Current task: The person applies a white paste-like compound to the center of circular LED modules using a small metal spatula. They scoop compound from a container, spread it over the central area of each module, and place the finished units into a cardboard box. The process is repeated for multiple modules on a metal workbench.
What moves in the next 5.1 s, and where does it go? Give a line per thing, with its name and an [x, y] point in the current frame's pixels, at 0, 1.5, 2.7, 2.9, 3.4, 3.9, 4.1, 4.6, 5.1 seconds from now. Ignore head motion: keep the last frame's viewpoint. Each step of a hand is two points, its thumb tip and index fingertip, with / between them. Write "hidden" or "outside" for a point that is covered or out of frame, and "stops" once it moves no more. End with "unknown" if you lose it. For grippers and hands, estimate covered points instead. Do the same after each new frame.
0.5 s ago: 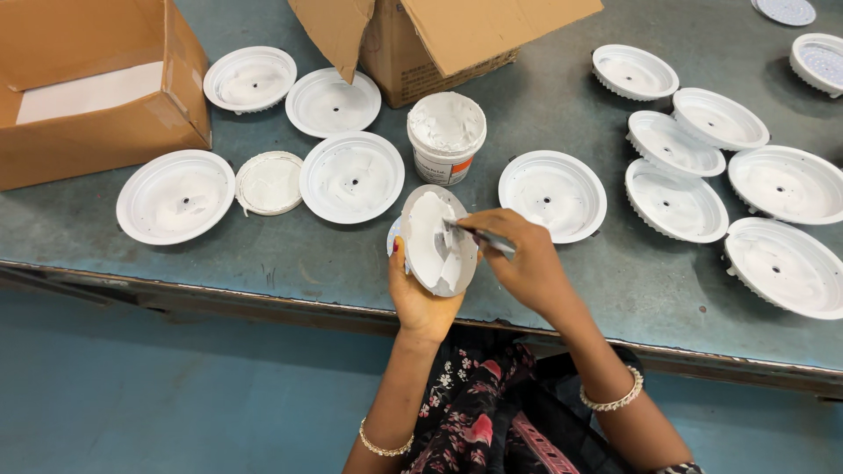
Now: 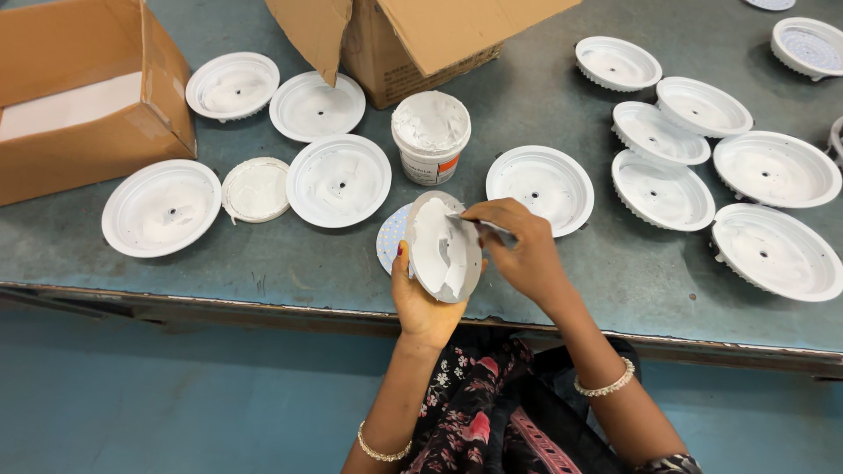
small metal spatula: [482, 226] [499, 223] [493, 299] [495, 275] [522, 293] [674, 287] [708, 280] stops
round LED board with paste-coated back: [444, 246] [460, 255] [459, 263] [467, 264] [474, 263] [507, 214] [567, 183] [555, 191] [705, 109]
white round lamp housing: [540, 191] [540, 191] [540, 191] [540, 191] [540, 191] [540, 191] [540, 191] [541, 190] [686, 111]
left hand: [396, 247]/[438, 216] [436, 267]/[444, 226] [408, 246]/[458, 229] [416, 245]/[462, 229] [416, 243]/[473, 223] [483, 206]/[496, 178] [573, 210]/[541, 152] [518, 196]/[488, 179] [637, 92]/[633, 95]
right hand: [487, 240]/[468, 217] [491, 229]/[489, 224] [503, 304]/[480, 280] [496, 288]/[476, 264] [516, 300]/[501, 278] [660, 289]/[655, 269] [700, 279]/[699, 265] [703, 275]/[701, 262] [703, 272]/[696, 260]

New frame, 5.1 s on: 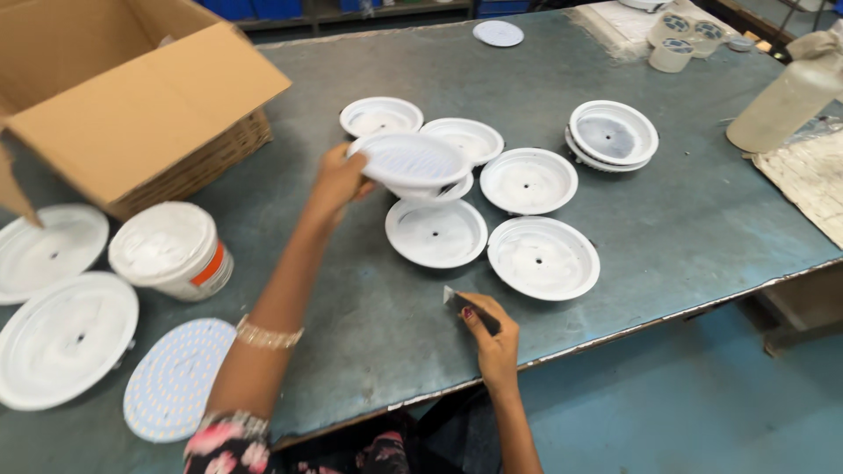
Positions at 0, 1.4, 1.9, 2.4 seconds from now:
small metal spatula: [470, 309] [482, 312] [468, 317] [118, 253]
round LED board with paste-coated back: [412, 161] [537, 83] stops
white round lamp housing: [411, 162] [537, 82] stops
white round lamp housing: [464, 140] [474, 136] [369, 227] [292, 365]
left hand: [366, 155]/[370, 157] [457, 103]/[455, 92] [319, 232]/[312, 206] [234, 426]/[186, 401]
right hand: [464, 310]/[459, 299] [477, 317]/[472, 305] [469, 320]/[466, 304] [130, 256]/[118, 246]

